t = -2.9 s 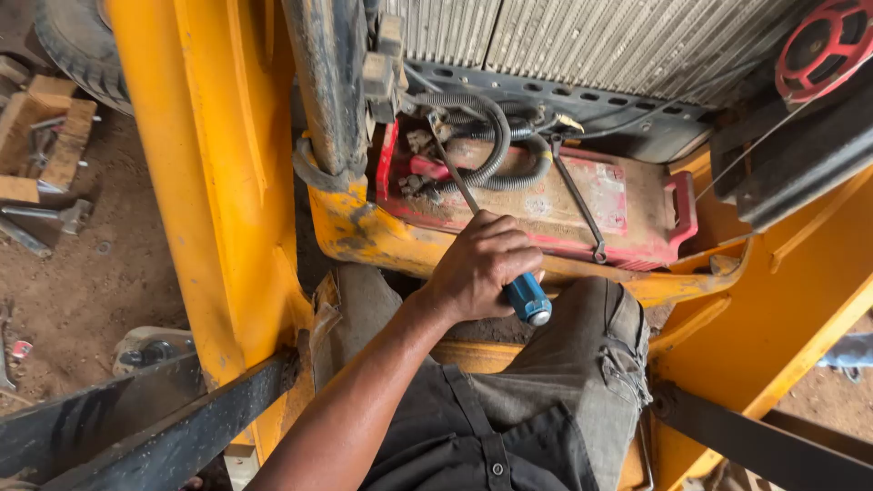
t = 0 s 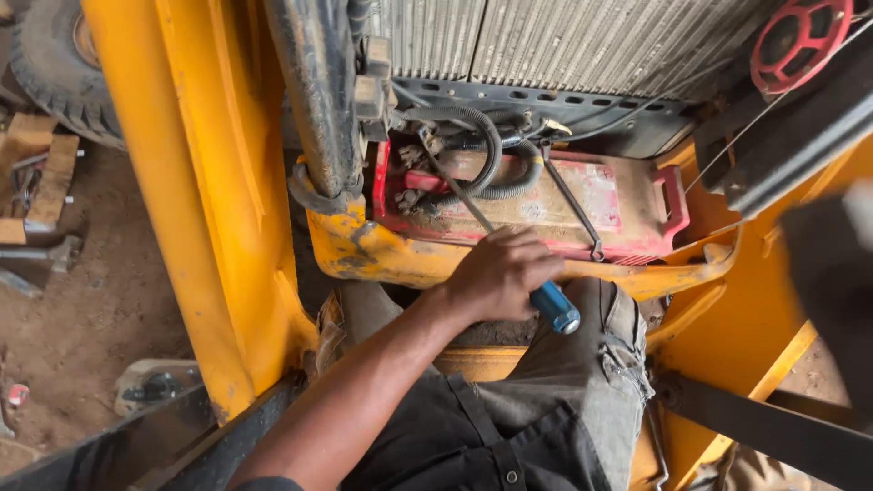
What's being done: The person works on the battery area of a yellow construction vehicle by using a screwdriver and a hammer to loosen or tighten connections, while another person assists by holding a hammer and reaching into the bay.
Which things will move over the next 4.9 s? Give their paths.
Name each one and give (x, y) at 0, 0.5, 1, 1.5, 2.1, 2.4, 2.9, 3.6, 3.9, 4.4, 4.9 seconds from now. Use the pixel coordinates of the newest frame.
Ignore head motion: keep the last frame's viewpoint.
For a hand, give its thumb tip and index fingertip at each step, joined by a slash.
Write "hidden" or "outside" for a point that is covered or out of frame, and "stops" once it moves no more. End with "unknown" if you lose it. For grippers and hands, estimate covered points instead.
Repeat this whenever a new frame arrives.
blue-handled screwdriver: (502, 244) (503, 228) (510, 220) (494, 226) (499, 225) (502, 223) (497, 232) (497, 228) (496, 224) (509, 221) (511, 217)
steel-handled sledgehammer: hidden (743, 397) (656, 337) (580, 340) (610, 406) (557, 379) (592, 391) (659, 398) (652, 388) (701, 377) (669, 357)
left hand: (546, 280)/(547, 272) (550, 267)/(541, 254) (555, 260)/(548, 251) (533, 276)/(527, 261) (543, 259)/(528, 259) (540, 265)/(542, 246) (542, 254)/(539, 254) (551, 276)/(534, 258) (549, 253)/(551, 242) (564, 256)/(569, 245) (561, 252)/(565, 231)

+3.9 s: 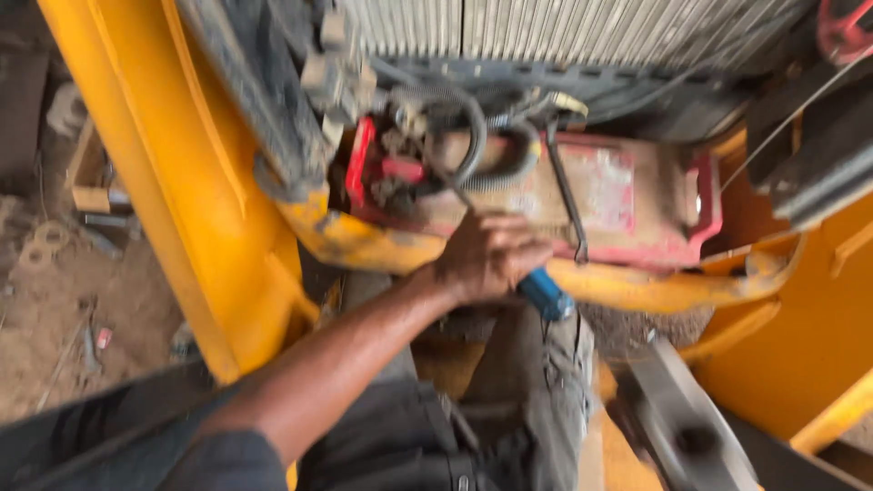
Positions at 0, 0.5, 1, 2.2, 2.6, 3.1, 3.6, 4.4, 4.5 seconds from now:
blue-handled screwdriver: (487, 228) (501, 226) (499, 222) (470, 226) (465, 224) (449, 224) (464, 244) (452, 251) (457, 238)
steel-handled sledgehammer: (682, 430) (739, 439) (709, 396) (722, 428) (620, 368) (562, 366) (628, 449) (586, 432) (616, 460)
left hand: (549, 265)/(552, 253) (566, 271)/(572, 259) (561, 268)/(564, 243) (532, 289)/(507, 268) (513, 295)/(497, 277) (496, 291)/(477, 272) (500, 289)/(488, 294) (485, 304)/(481, 291) (486, 305)/(480, 294)
right hand: (623, 416)/(624, 393) (630, 388)/(646, 391) (616, 405)/(630, 400) (609, 417)/(618, 415) (600, 410)/(600, 374) (607, 381)/(597, 366) (614, 446)/(617, 410) (591, 409)/(592, 390) (596, 427)/(599, 400)

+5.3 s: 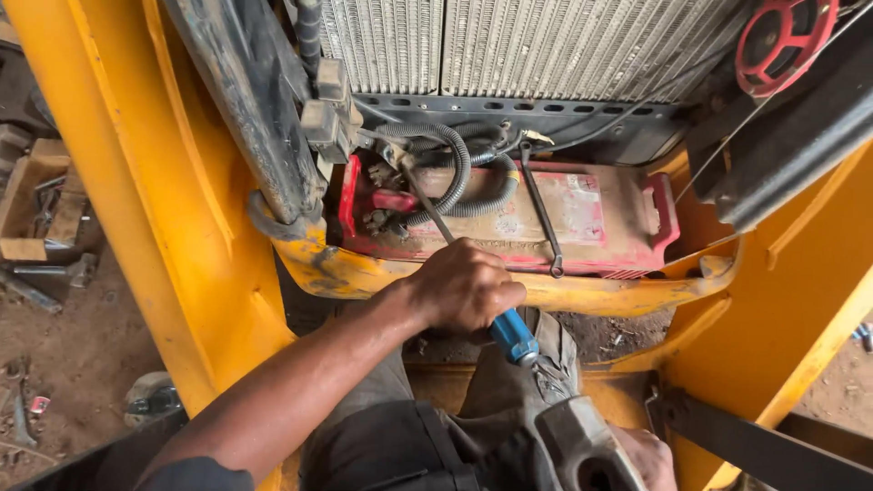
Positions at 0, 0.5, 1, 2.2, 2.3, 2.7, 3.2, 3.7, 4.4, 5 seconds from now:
blue-handled screwdriver: (465, 261) (460, 258) (460, 261) (457, 247) (461, 266) (456, 266) (450, 270) (442, 241) (421, 273) (440, 261)
steel-handled sledgehammer: (589, 457) (587, 463) (583, 428) (613, 399) (630, 425) (615, 445) (633, 445) (610, 401) (585, 390) (597, 414)
left hand: (508, 300)/(486, 304) (506, 295)/(483, 300) (507, 298)/(490, 295) (510, 288)/(511, 276) (509, 296)/(502, 289) (505, 299)/(488, 297) (499, 312)/(474, 301) (494, 293)/(472, 276) (460, 323)/(444, 305) (476, 320)/(473, 303)
right hand: (594, 465)/(589, 428) (588, 469)/(584, 427) (574, 405)/(578, 398) (562, 391)/(569, 389) (569, 399)/(575, 395) (560, 414)/(565, 405) (553, 412)/(557, 399) (553, 403)/(553, 384) (551, 422)/(562, 394) (564, 437)/(573, 411)

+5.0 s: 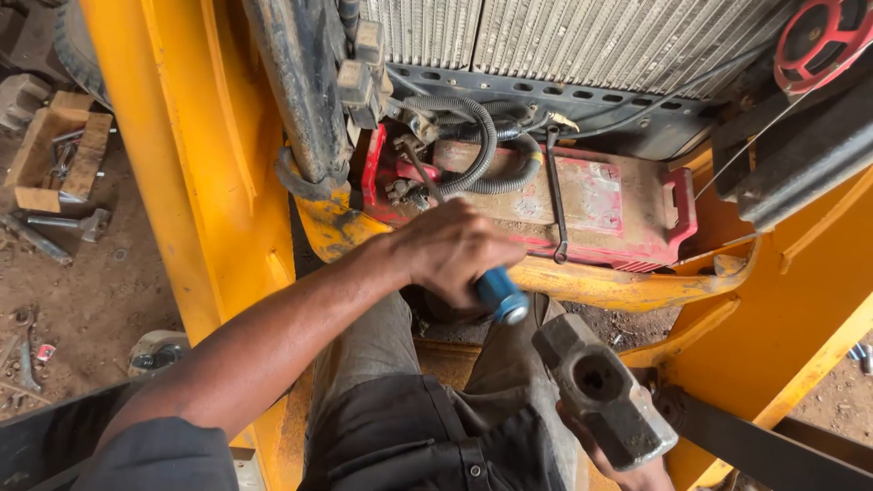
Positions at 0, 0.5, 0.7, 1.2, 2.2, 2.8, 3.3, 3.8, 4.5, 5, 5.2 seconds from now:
blue-handled screwdriver: (458, 229) (465, 226) (459, 217) (450, 217) (455, 233) (512, 331) (529, 292) (554, 264) (490, 200) (491, 198) (496, 213)
steel-handled sledgehammer: (602, 389) (614, 391) (629, 402) (664, 411) (639, 337) (663, 221) (635, 218) stops
left hand: (490, 290)/(489, 272) (524, 260)/(510, 256) (528, 260)/(503, 247) (509, 260)/(490, 247) (507, 287)/(500, 261) (557, 407)/(531, 390) (586, 350)/(574, 335) (463, 190)/(469, 165) (408, 147)/(403, 131) (415, 162)/(393, 136) (414, 163)/(389, 130)
right hand: (563, 414)/(574, 389) (576, 416)/(578, 395) (582, 408)/(589, 388) (586, 402)/(600, 387) (593, 363)/(606, 351) (641, 237)/(679, 217) (632, 343)/(618, 320) (587, 336)/(592, 293) (514, 228)/(521, 220) (523, 238)/(524, 232) (517, 234)/(517, 222)

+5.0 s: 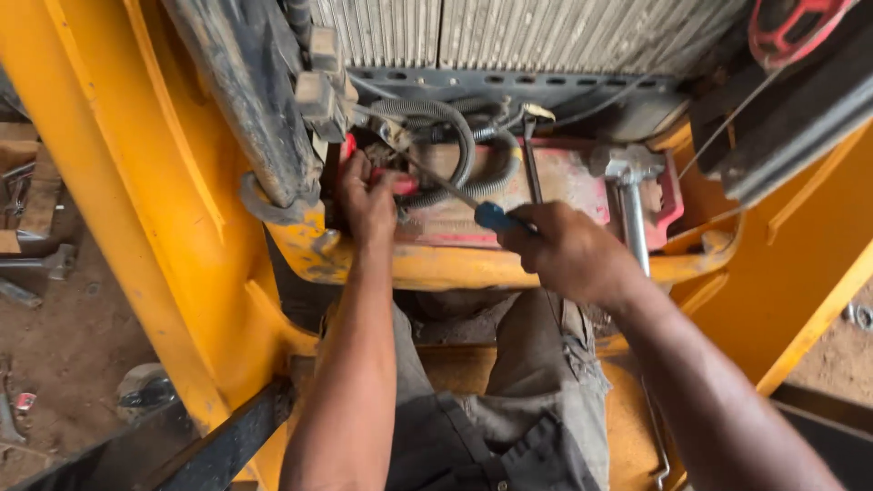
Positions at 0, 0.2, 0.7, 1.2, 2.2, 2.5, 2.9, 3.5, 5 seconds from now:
blue-handled screwdriver: (479, 207) (486, 223) (510, 201) (518, 195) (517, 216) (524, 220) (525, 216) (524, 171) (512, 189)
left hand: (394, 170)/(368, 144) (393, 171)/(363, 139) (407, 167)/(370, 141) (406, 168)/(368, 145) (399, 171)/(376, 142) (400, 171)/(374, 142) (403, 172)/(379, 138) (404, 172)/(392, 170) (410, 166)/(378, 152)
right hand: (517, 248)/(516, 239) (511, 244)/(509, 229) (567, 229)/(555, 208) (562, 206)/(558, 199) (565, 203)/(550, 187) (558, 225)/(552, 207) (554, 228)/(549, 217) (559, 185)/(559, 175) (544, 207)/(555, 205)

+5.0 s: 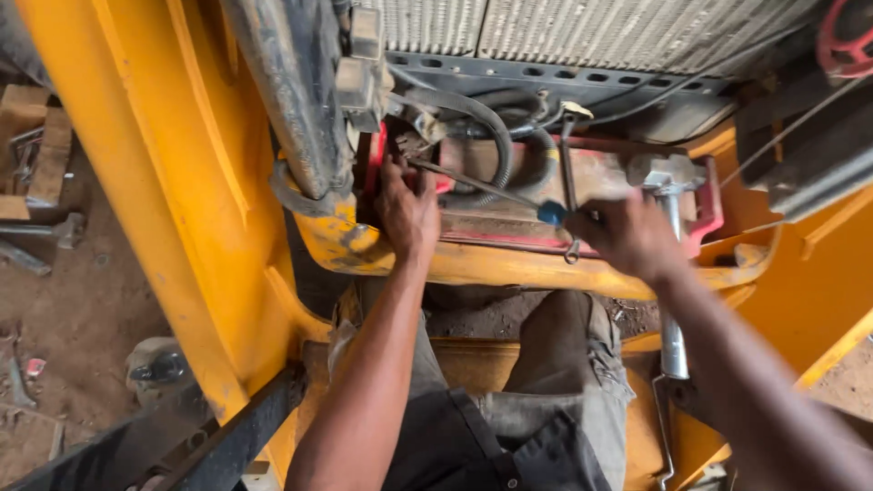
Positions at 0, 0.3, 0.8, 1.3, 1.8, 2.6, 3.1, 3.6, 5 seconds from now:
blue-handled screwdriver: (533, 206) (544, 230) (495, 146) (529, 211) (528, 216) (521, 229) (531, 233) (522, 233) (514, 237)
left hand: (428, 177)/(396, 162) (431, 181)/(394, 165) (423, 166)/(408, 165) (440, 184)/(395, 169) (436, 185)/(418, 186) (426, 185)/(410, 183) (425, 168)/(391, 151) (436, 157)/(393, 137) (422, 164)/(410, 133)
right hand: (566, 227)/(576, 224) (573, 242)/(585, 232) (533, 159)/(572, 149) (564, 224)/(577, 222) (565, 230)/(575, 234) (560, 246)/(569, 225) (563, 260)/(580, 253) (545, 256)/(560, 257) (521, 233)/(538, 244)

